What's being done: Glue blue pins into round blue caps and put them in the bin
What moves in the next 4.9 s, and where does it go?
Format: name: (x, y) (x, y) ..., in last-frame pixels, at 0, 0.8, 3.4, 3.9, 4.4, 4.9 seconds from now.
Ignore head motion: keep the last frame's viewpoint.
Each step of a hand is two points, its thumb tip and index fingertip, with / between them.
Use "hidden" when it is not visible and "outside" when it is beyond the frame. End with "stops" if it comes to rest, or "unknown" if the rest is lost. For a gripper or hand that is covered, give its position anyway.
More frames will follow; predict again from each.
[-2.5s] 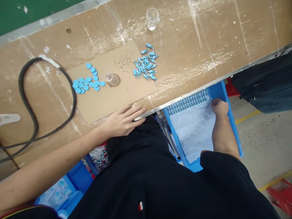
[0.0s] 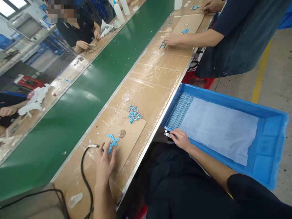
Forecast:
left hand: (113, 149)/(111, 142) (114, 148)/(119, 143) (147, 157)/(151, 147) (147, 157)/(152, 146) (147, 157)/(152, 146) (135, 153)/(135, 146)
right hand: (170, 133)/(169, 136) (165, 130)/(164, 131) (185, 94)/(186, 90) (184, 95)/(184, 91) (184, 95)/(184, 91) (178, 110)/(175, 109)

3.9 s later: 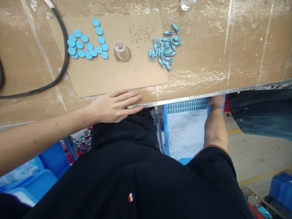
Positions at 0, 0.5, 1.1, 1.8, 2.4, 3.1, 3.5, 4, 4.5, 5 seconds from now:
left hand: (126, 112)/(141, 108) (126, 112)/(141, 108) (120, 99)/(131, 96) (110, 60)/(117, 43) (53, 46)/(73, 31) (101, 100)/(110, 81) (102, 102)/(110, 82) (103, 100)/(110, 83) stops
right hand: (204, 97)/(209, 94) (205, 96)/(210, 95) (207, 113)/(200, 105) (174, 73)/(171, 71) (174, 78)/(173, 75) (174, 79)/(175, 75) (151, 91)/(153, 87) stops

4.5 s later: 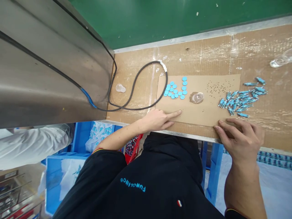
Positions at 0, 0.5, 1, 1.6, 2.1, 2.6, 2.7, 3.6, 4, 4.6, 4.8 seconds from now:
left hand: (172, 122)/(178, 111) (171, 122)/(177, 111) (171, 122)/(177, 111) (178, 127)/(180, 111) (179, 118)/(173, 121) (175, 110)/(175, 113) (175, 109)/(177, 114) (173, 122)/(179, 110) (174, 121)/(178, 109) (171, 123)/(177, 111) (167, 131)/(181, 121)

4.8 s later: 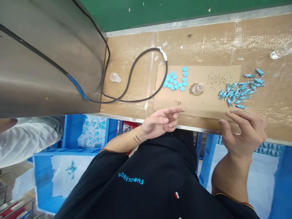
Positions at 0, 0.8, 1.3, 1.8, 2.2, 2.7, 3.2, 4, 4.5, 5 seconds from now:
left hand: (169, 122)/(183, 111) (176, 145)/(193, 119) (161, 131)/(195, 122) (163, 134)/(192, 124) (162, 133)/(191, 122) (160, 125)/(193, 115) (153, 114)/(176, 108) (157, 117)/(177, 115) (161, 120)/(188, 121) (158, 123)/(197, 117)
right hand: (215, 118)/(221, 113) (193, 119)/(192, 122) (193, 121)/(193, 123) (195, 126)/(195, 123) (212, 127)/(213, 122) (204, 108)/(203, 109) (205, 109)/(205, 111) (213, 107)/(218, 112) (196, 120)/(203, 119) (191, 119)/(194, 118)

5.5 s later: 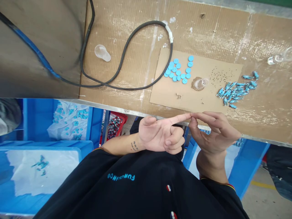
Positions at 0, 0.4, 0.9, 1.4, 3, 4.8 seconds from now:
left hand: (157, 116)/(200, 115) (144, 118)/(204, 119) (162, 140)/(196, 120) (178, 161)/(199, 121) (176, 164)/(193, 130) unknown
right hand: (192, 117)/(193, 121) (190, 122)/(205, 133) (185, 127)/(213, 132) (189, 127)/(205, 138) (190, 131)/(212, 152) (188, 136)/(204, 164)

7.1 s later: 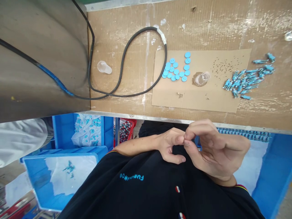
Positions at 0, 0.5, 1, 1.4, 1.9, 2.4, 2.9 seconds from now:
right hand: (183, 136)/(214, 159) (182, 135)/(210, 159) (183, 134)/(210, 152) (192, 123)/(216, 142) (199, 125)/(202, 129) (197, 130)/(218, 147) (198, 130)/(224, 150)

